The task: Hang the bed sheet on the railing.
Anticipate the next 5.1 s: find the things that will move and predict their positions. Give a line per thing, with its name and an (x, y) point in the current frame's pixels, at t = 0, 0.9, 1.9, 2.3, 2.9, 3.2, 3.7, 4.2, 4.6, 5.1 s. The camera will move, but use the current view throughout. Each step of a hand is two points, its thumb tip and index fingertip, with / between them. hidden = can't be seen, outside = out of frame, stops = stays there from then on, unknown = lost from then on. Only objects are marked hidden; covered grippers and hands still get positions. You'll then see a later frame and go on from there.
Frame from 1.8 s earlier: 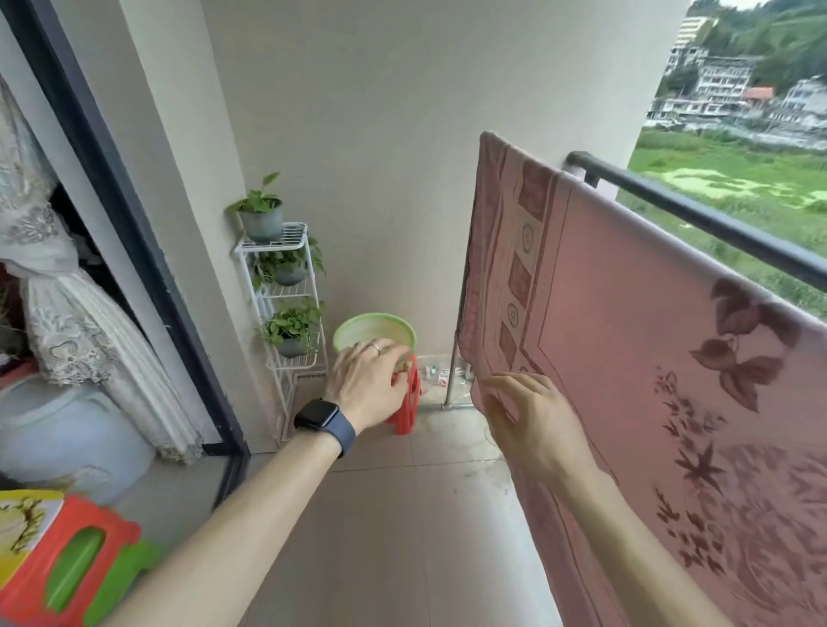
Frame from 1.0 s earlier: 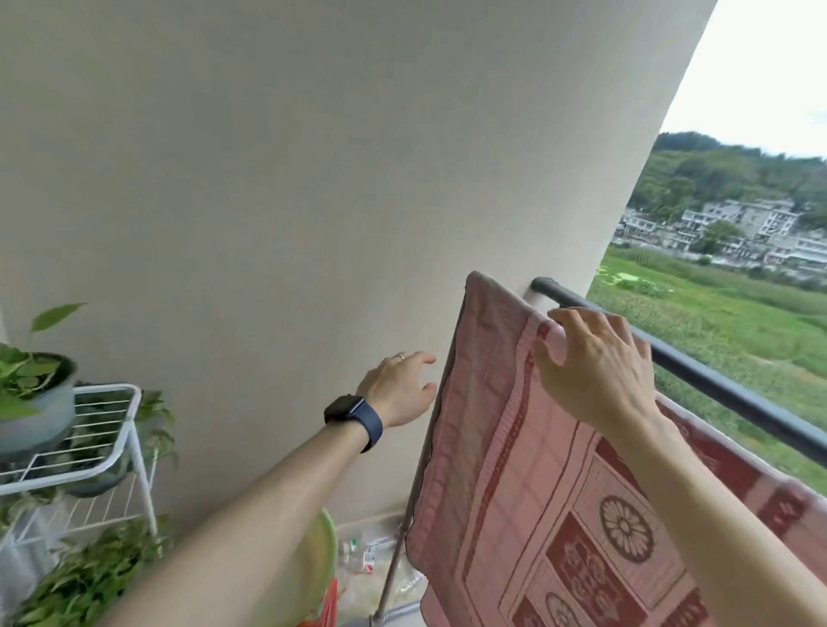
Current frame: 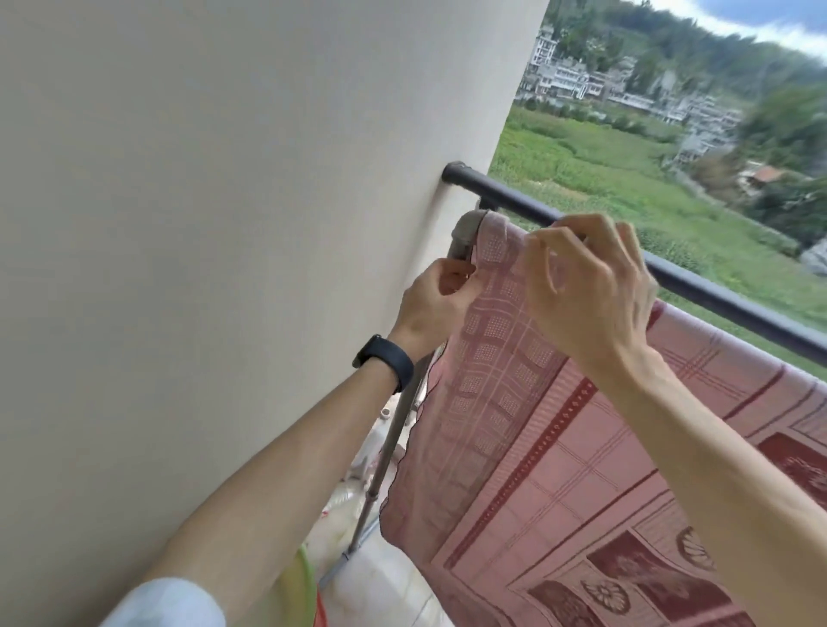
pink patterned bed sheet: (581, 465) (550, 433) (586, 438) (666, 507) outside outside outside outside outside outside
left hand: (483, 271)/(474, 272) (452, 252)/(447, 257) (427, 199)/(436, 198) (540, 242)/(535, 224) (752, 373)/(740, 332) (796, 366)/(745, 353) outside outside outside outside
right hand: (542, 230)/(542, 234) (488, 193)/(507, 226) (594, 240)/(615, 301) (751, 331)/(770, 337) outside outside outside outside unknown

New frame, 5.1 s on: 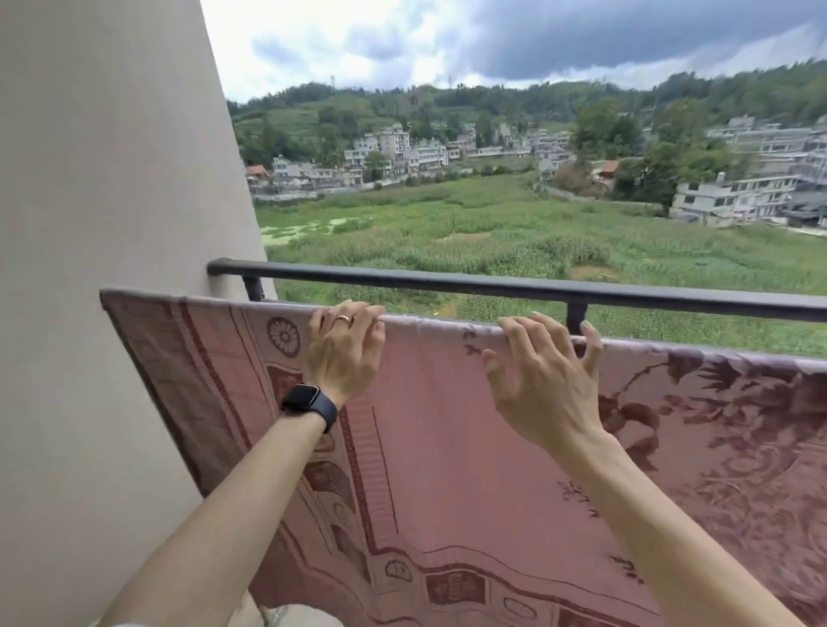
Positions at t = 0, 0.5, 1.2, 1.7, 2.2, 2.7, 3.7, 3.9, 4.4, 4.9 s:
pink patterned bed sheet: (504, 478) (342, 409) (312, 413) (295, 408) (344, 424) (591, 498) outside outside outside outside
left hand: (376, 322)/(378, 313) (132, 304)/(123, 302) (91, 277)/(96, 286) (170, 282)/(178, 301) (313, 300)/(321, 293) (404, 310)/(402, 328) outside outside outside outside
right hand: (492, 356)/(503, 329) (224, 319)/(246, 299) (211, 314)/(236, 298) (279, 305)/(305, 305) (461, 323)/(479, 332) (820, 362)/(812, 376) outside outside outside outside

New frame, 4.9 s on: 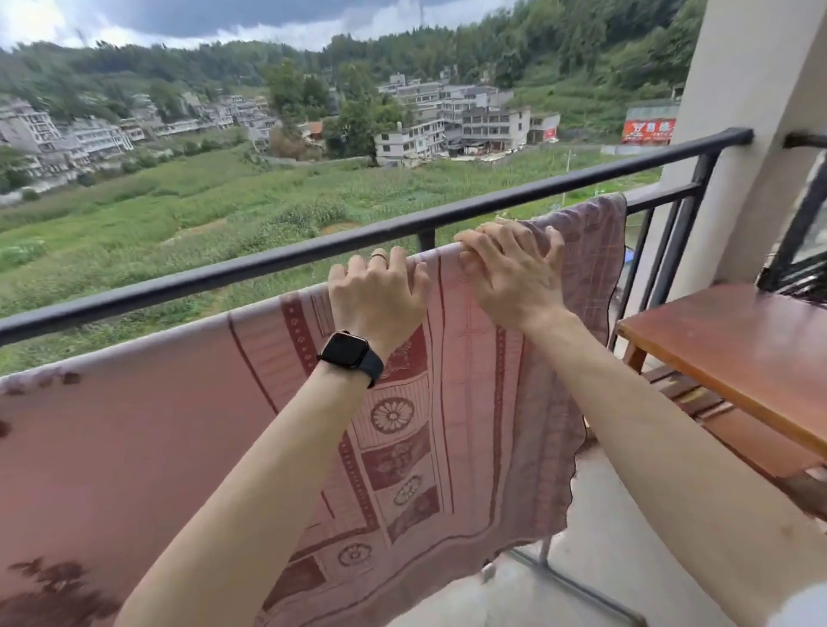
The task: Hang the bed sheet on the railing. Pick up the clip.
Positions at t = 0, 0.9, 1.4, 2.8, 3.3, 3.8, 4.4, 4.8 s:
pink patterned bed sheet: (323, 452) (413, 395) (389, 402) (611, 419) stops
white plastic clip: hidden hidden hidden hidden outside outside outside (753, 374)
white plastic clip: hidden hidden hidden hidden outside outside outside (788, 368)
left hand: (418, 271)/(393, 283) (632, 188)/(620, 196) (631, 191)/(626, 188) (634, 188)/(626, 190) (737, 318)/(739, 319) outside outside (746, 367)/(756, 369)
right hand: (467, 251)/(460, 240) (629, 242)/(625, 252) (604, 250)/(596, 246) (626, 232)/(616, 226) (821, 333)/(811, 323) outside outside (794, 353)/(789, 355)

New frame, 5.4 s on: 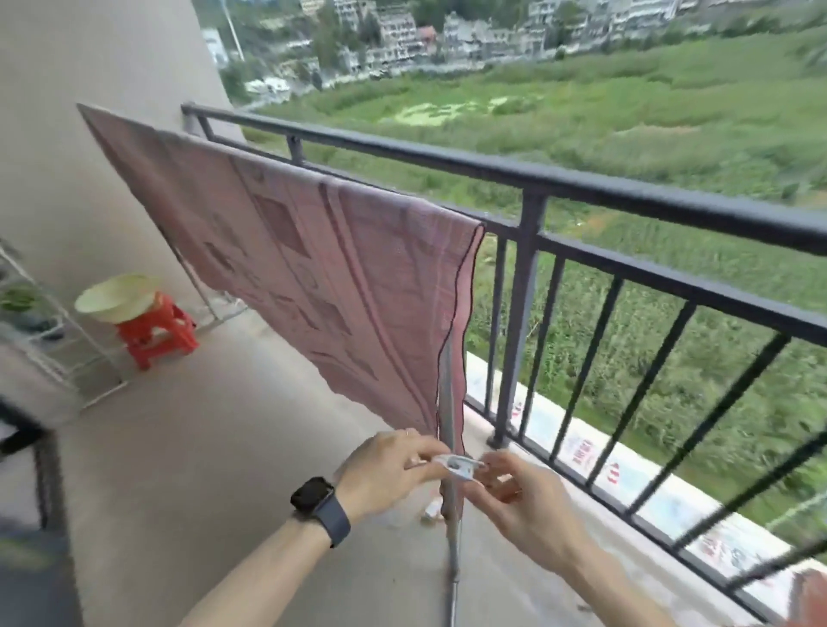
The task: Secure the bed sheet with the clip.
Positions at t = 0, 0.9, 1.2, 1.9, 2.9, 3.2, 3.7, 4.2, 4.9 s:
pink patterned bed sheet: (317, 265) (391, 295) (401, 300) (387, 270) (399, 395) (387, 402) (400, 423) (397, 428) (408, 444)
white plastic clip: hidden hidden hidden (505, 509) (492, 532) (481, 537) (474, 521) (487, 520) (486, 558)
white plastic clip: (459, 465) (487, 269) (446, 268) (446, 261) hidden hidden hidden hidden hidden
left hand: (451, 463)/(452, 446) (498, 218)/(485, 213) (499, 210)/(487, 210) (519, 481)/(522, 488) (478, 516)/(485, 506) (463, 480)/(458, 473) (471, 510)/(469, 507) (470, 504)/(467, 508) (471, 518)/(468, 522)
right hand: (466, 485)/(478, 474) (536, 273)/(547, 285) (490, 262)/(502, 272) (523, 492)/(520, 488) (491, 542)/(502, 537) (480, 538)/(483, 548) (474, 521)/(462, 521) (493, 524)/(485, 530) (489, 563)/(497, 561)

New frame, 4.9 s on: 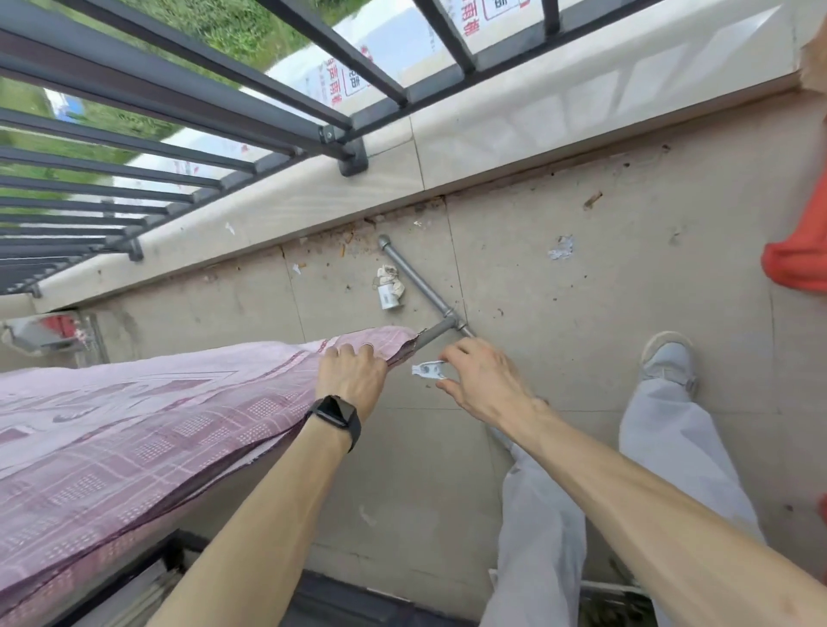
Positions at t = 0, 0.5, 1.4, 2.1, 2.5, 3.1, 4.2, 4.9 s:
pink patterned bed sheet: (168, 433) (157, 431) (16, 123) stops
white plastic clip: (432, 371) (398, 366) hidden hidden hidden hidden hidden hidden
left hand: (362, 369)/(370, 368) (362, 411)/(371, 402) outside unknown
right hand: (436, 380)/(445, 358) (433, 402)/(427, 387) outside unknown

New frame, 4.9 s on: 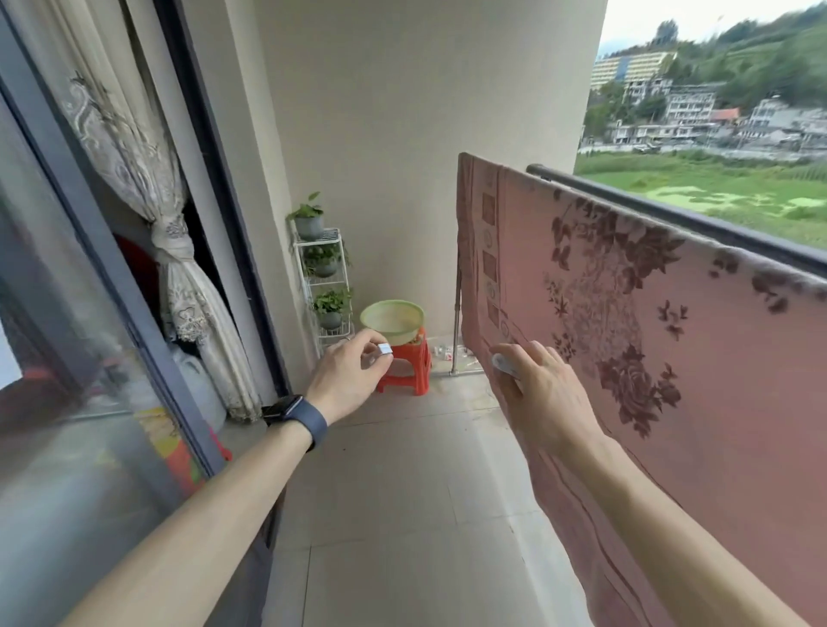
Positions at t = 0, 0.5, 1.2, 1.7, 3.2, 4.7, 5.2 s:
pink patterned bed sheet: (646, 349) (646, 349) (646, 349) (646, 349) (473, 190) (480, 196) (480, 196)
white plastic clip: (380, 350) (384, 266) (394, 217) (417, 208) (456, 164) (460, 175) (453, 235)
white plastic clip: (504, 365) (458, 272) (445, 223) (457, 215) (491, 153) (498, 169) (504, 165)
left hand: (390, 354)/(387, 351) (390, 265)/(388, 264) (399, 217)/(397, 219) (419, 207)/(420, 209) (458, 157)/(462, 162) (464, 168)/(466, 173) (454, 230)/(457, 235)
right hand: (507, 372)/(500, 361) (447, 266)/(449, 264) (432, 214)/(431, 212) (443, 203)/(443, 202) (456, 145)/(460, 146) (463, 155)/(470, 146) (448, 232)/(450, 231)

